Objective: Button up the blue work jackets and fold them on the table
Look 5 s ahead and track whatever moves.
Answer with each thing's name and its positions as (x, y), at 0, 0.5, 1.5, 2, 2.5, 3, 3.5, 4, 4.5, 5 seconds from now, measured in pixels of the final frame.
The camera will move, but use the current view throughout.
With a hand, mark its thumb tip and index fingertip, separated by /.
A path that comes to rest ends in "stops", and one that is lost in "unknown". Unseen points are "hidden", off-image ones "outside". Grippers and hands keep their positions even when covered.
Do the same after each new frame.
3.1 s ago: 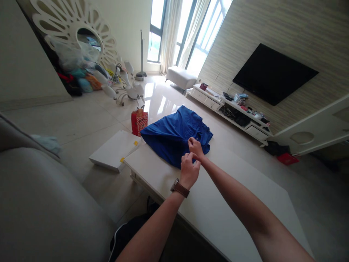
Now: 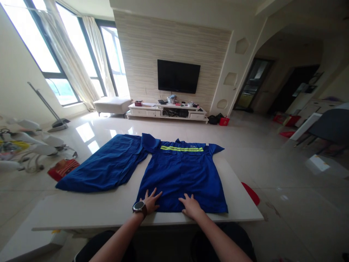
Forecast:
left hand: (158, 206)/(162, 191) (162, 191)/(163, 187) (175, 182)/(176, 191) (175, 184)/(176, 191) (176, 184)/(174, 189) (174, 187)/(171, 191) (175, 205)/(173, 208) (171, 196)/(175, 195) (168, 199)/(170, 196) (168, 207)/(174, 190)
right hand: (184, 213)/(178, 199) (176, 211)/(174, 200) (176, 191)/(175, 182) (176, 184)/(176, 186) (175, 182)/(176, 185) (175, 184)/(176, 186) (179, 185)/(180, 188) (174, 209)/(172, 210) (173, 200)/(171, 198) (177, 198)/(177, 193)

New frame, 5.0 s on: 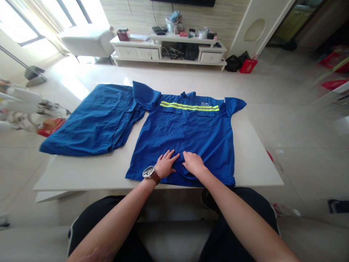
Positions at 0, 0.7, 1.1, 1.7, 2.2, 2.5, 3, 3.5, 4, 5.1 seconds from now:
blue work jacket with reflective stripe: (185, 137) (183, 138) (183, 138) (183, 138) (183, 139) (183, 138) (183, 139) (182, 140) (181, 146) (179, 148)
left hand: (173, 171)/(180, 154) (176, 154)/(178, 155) (176, 152)/(179, 152) (176, 154)/(181, 153) (178, 177)/(174, 169) (170, 172)/(176, 165) (168, 170)/(169, 170) (171, 172)/(178, 156) (173, 179)/(176, 170) (178, 160)/(178, 157)
right hand: (184, 163)/(184, 158) (182, 153)/(179, 154) (180, 152)/(179, 154) (185, 147)/(183, 148) (185, 149)/(186, 149) (176, 168)/(182, 159) (185, 174)/(187, 168) (178, 191)/(181, 187) (179, 169)/(179, 167) (181, 158)/(178, 162)

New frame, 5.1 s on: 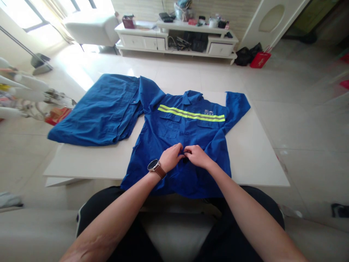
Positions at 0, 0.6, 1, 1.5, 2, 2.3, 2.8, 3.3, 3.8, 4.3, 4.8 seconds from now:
blue work jacket with reflective stripe: (184, 143) (185, 143) (184, 143) (184, 143) (184, 143) (184, 144) (185, 144) (183, 145) (183, 147) (181, 150) (183, 150)
left hand: (182, 155)/(182, 152) (181, 153)/(183, 152) (182, 152)/(184, 152) (180, 151)/(182, 150) (181, 152)/(183, 152) (182, 152)/(184, 153) (179, 152)/(182, 152) (160, 166)/(157, 150) (175, 169)/(180, 152) (174, 175)/(178, 165) (181, 161)/(179, 156)
right hand: (186, 154)/(183, 157) (186, 150)/(184, 150) (188, 149)/(185, 149) (184, 151)/(183, 151) (187, 148)/(184, 148) (188, 148)/(187, 148) (186, 154)/(186, 156) (194, 172)/(191, 163) (183, 158)/(180, 151) (179, 161)/(178, 157) (184, 157)/(181, 154)

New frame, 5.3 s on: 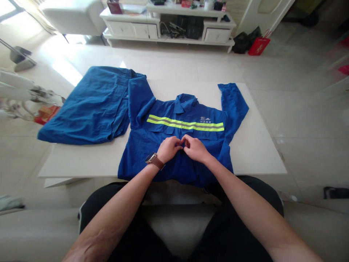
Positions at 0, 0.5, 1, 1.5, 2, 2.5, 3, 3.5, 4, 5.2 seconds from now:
left hand: (181, 147)/(181, 147) (179, 146)/(180, 149) (178, 145)/(181, 149) (177, 150)/(180, 146) (175, 160)/(176, 151) (176, 151)/(176, 149) (184, 144)/(183, 138) (181, 142)/(184, 142) stops
right hand: (186, 148)/(181, 144) (185, 146)/(182, 147) (184, 145)/(183, 146) (186, 154)/(183, 153) (182, 150)/(178, 142) (184, 148)/(184, 149) (188, 142)/(185, 138) (189, 140)/(186, 140) (189, 140)/(186, 140) (185, 140)/(186, 142)

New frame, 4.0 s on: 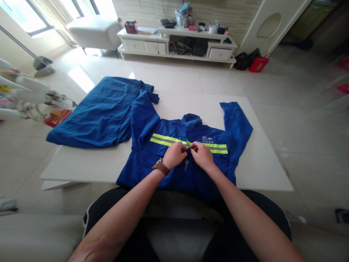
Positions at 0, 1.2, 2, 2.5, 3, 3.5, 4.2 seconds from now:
blue work jacket with reflective stripe: (184, 157) (184, 158) (184, 157) (185, 157) (185, 157) (185, 151) (186, 150)
left hand: (184, 153)/(187, 154) (184, 153)/(187, 154) (184, 153)/(188, 152) (185, 153)/(189, 152) (184, 153)/(183, 148) (172, 169)/(166, 144) (171, 200)/(177, 172)
right hand: (192, 149)/(189, 149) (188, 150)/(189, 151) (188, 149)/(190, 152) (190, 148)/(191, 151) (202, 142)/(202, 147) (194, 164)/(198, 146) (193, 195)/(192, 171)

